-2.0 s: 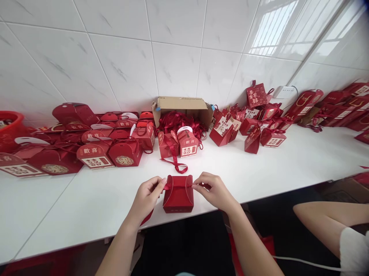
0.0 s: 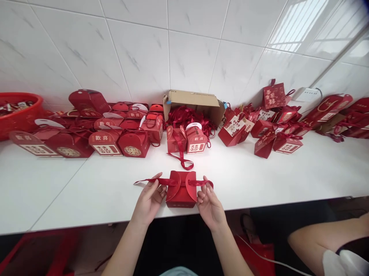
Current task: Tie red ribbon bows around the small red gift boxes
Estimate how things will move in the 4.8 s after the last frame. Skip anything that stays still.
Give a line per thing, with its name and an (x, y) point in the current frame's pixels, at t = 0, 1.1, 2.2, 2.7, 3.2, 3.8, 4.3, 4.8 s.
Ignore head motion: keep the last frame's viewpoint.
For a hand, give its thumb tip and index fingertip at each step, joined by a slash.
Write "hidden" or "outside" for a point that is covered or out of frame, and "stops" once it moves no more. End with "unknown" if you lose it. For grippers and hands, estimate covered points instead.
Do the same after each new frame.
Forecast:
small red gift box with gold lettering: (182, 190) (179, 190) (175, 198) (173, 205) (172, 209) (182, 202) (184, 202) (186, 205)
red satin ribbon: (182, 182) (180, 184) (176, 184) (173, 189) (173, 193) (182, 188) (185, 191) (187, 192)
left hand: (159, 181)/(160, 175) (136, 182)/(141, 178) (148, 152)/(149, 151) (160, 143)/(161, 140) (169, 146)/(169, 143) (168, 140)/(171, 135) (165, 138)/(167, 134) (169, 138)/(171, 137)
right hand: (207, 187)/(204, 180) (220, 184)/(216, 184) (219, 155)/(216, 152) (214, 139)/(211, 155) (217, 135)/(217, 155) (224, 131)/(213, 144) (239, 133)/(229, 150) (236, 135)/(227, 151)

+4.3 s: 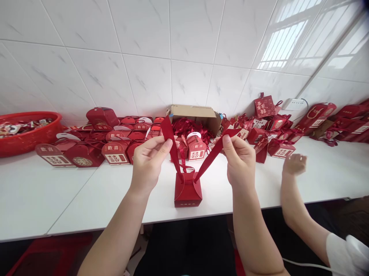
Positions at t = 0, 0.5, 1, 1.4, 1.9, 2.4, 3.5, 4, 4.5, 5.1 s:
red satin ribbon: (189, 179) (191, 181) (200, 177) (194, 160) (189, 162) (190, 178) (190, 183) (190, 184) (200, 181) (194, 179)
left hand: (173, 142)/(174, 140) (176, 142)/(177, 142) (190, 148)/(192, 156) (193, 156)/(194, 154) (188, 156)/(190, 147) (148, 174)/(142, 165) (183, 181)/(180, 181) (180, 182)/(167, 189) (197, 187)/(193, 174) (193, 179)/(193, 167)
right hand: (226, 137)/(221, 150) (225, 139)/(220, 152) (206, 141)/(205, 140) (198, 154)/(192, 152) (201, 158)/(188, 156) (240, 181)/(237, 178) (202, 182)/(204, 191) (206, 182)/(212, 191) (214, 179)/(207, 187) (198, 184)/(193, 177)

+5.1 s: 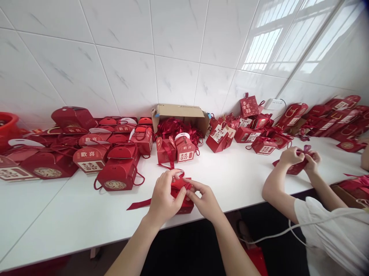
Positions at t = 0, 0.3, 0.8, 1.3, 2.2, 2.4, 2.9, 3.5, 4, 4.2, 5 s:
small red gift box with gold lettering: (183, 197) (178, 197) (176, 197) (176, 200) (176, 198) (177, 199) (177, 198) (178, 198) (178, 202) (179, 206) (177, 208)
red satin ribbon: (182, 185) (176, 185) (178, 185) (186, 179) (179, 187) (178, 187) (178, 187) (178, 184) (181, 189) (184, 194) (180, 198)
left hand: (182, 186)/(181, 173) (168, 186)/(168, 178) (169, 187)/(164, 196) (183, 173)/(190, 168) (176, 188)/(174, 190) (175, 188)/(174, 191) (175, 188)/(173, 190) (174, 185)/(173, 184) (177, 190)/(178, 193) (178, 193)/(178, 195) (176, 195)/(176, 195)
right hand: (187, 191)/(182, 183) (185, 187)/(180, 188) (182, 186)/(179, 188) (179, 189)/(177, 195) (184, 185)/(187, 185) (182, 190)/(179, 184) (184, 192)/(180, 188) (180, 189)/(177, 193) (189, 195)/(183, 192) (192, 192)/(187, 183) (185, 191)/(176, 191)

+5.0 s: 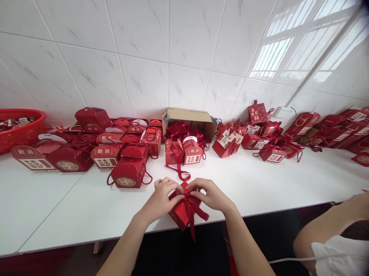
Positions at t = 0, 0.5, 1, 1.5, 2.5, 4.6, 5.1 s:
small red gift box with gold lettering: (184, 208) (185, 204) (187, 204) (188, 204) (189, 205) (244, 155) (244, 155)
red satin ribbon: (187, 199) (189, 199) (191, 200) (194, 197) (195, 198) (249, 149) (249, 149)
red satin ribbon: (180, 172) (180, 172) (180, 172) (180, 172) (180, 172) (196, 224) (207, 214)
left hand: (184, 195)/(184, 196) (180, 188)/(180, 191) (186, 193)/(181, 195) (189, 192)/(186, 193) (193, 194)/(184, 199) (178, 268)/(175, 267) (113, 181)/(110, 182)
right hand: (193, 192)/(184, 191) (198, 198)/(182, 202) (200, 199)/(186, 207) (197, 192)/(200, 189) (199, 185)/(207, 184) (203, 195)/(197, 196) (240, 198)/(238, 195)

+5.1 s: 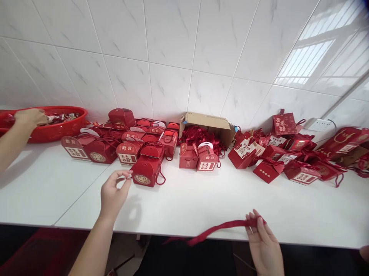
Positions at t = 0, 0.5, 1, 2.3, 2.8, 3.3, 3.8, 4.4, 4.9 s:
red satin ribbon: (219, 227) (236, 238) (201, 218) (199, 216) (203, 214) (202, 215) (201, 214) (195, 219) (203, 203)
red gift box with gold emblem and cord handles: (146, 169) (168, 186) (175, 194) (180, 198) (180, 198) (181, 198) (182, 199) (186, 200) (179, 202)
left hand: (133, 176)/(130, 177) (162, 191)/(161, 190) (178, 201)/(176, 200) (184, 206)/(182, 204) (184, 206)/(182, 204) (182, 204)/(182, 202) (182, 198)/(189, 194) (180, 192)/(182, 196) (168, 191)/(169, 180)
right hand: (258, 217)/(256, 212) (243, 215)/(242, 221) (203, 210)/(199, 217) (203, 213)/(197, 219) (206, 213)/(202, 221) (205, 213)/(201, 220) (205, 213)/(200, 220) (194, 202)/(194, 184) (240, 210)/(237, 210)

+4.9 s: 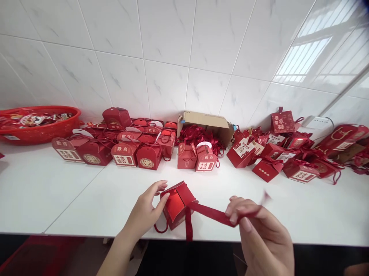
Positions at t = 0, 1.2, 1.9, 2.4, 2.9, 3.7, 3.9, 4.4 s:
red satin ribbon: (203, 210) (177, 209) (180, 207) (174, 200) (196, 213) (195, 211) (193, 209) (191, 213)
red gift box with gold emblem and cord handles: (178, 205) (181, 216) (184, 219) (189, 216) (191, 217) stops
left hand: (166, 195)/(166, 183) (168, 206)/(165, 197) (174, 196)/(169, 207) (134, 202)/(130, 205) (182, 205)/(177, 209) (170, 208)/(159, 218) (170, 205)/(159, 216) (170, 207)/(163, 212)
right hand: (243, 218)/(240, 218) (183, 215)/(182, 222) (186, 218)/(184, 222) (206, 221)/(207, 206) (206, 220)/(210, 233) (219, 194)/(229, 212) (219, 191)/(229, 208) (215, 203)/(217, 212)

